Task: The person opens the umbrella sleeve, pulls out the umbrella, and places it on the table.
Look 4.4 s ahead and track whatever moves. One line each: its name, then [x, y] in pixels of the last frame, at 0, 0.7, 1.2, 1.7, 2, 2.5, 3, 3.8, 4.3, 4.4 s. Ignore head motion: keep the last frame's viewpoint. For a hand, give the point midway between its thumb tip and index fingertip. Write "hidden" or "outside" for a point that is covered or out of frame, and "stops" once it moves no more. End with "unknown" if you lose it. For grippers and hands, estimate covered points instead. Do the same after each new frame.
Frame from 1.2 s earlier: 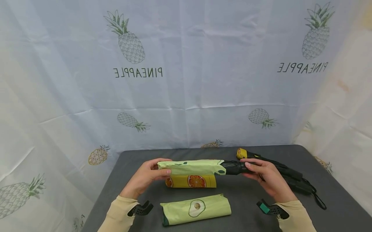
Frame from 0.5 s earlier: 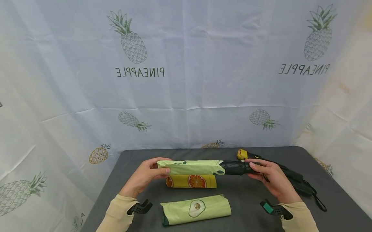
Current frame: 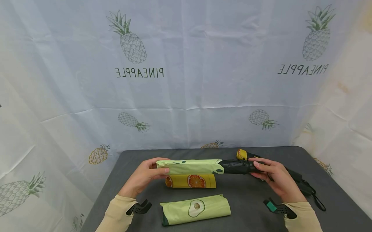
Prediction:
light green leaf-print umbrella sleeve: [189, 167] [189, 166] [189, 166] [188, 166] [188, 168] [182, 170] [184, 189] [189, 193] stops
black folded umbrella with green patterned tip: [232, 167] [233, 167] [234, 166] [237, 166] [241, 168] [264, 175] [273, 183] [274, 189] [276, 192] [276, 192]
left hand: [168, 167] [167, 167] [167, 167] [167, 166] [166, 168] [159, 172] [162, 186] [168, 193] [158, 170] [159, 170]
right hand: [254, 161] [259, 161] [262, 161] [266, 161] [270, 163] [294, 173] [308, 186] [302, 195] unknown

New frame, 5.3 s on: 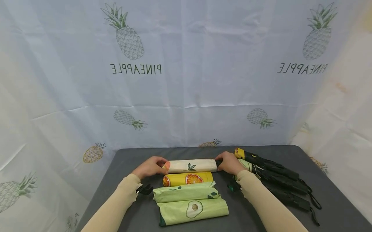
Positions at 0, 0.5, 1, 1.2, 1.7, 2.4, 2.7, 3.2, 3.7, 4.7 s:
black folded umbrella with pale patterned tip: [219, 164] [220, 159] [226, 164] [226, 164] [228, 164] stops
right hand: [217, 167] [215, 162] [220, 164] [221, 165] [223, 165] [223, 166] [225, 165] [228, 165] [232, 162] [235, 160]

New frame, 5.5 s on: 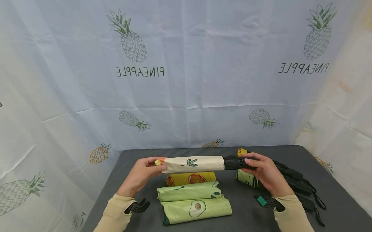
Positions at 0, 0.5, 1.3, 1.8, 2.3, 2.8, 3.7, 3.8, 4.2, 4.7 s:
black folded umbrella with pale patterned tip: [232, 162] [232, 162] [232, 162] [231, 161] [231, 161] [232, 161] [232, 161] [233, 161] [240, 165] hidden
right hand: [245, 158] [248, 157] [251, 157] [252, 156] [252, 157] [255, 156] [260, 156] [261, 157] [269, 161] unknown

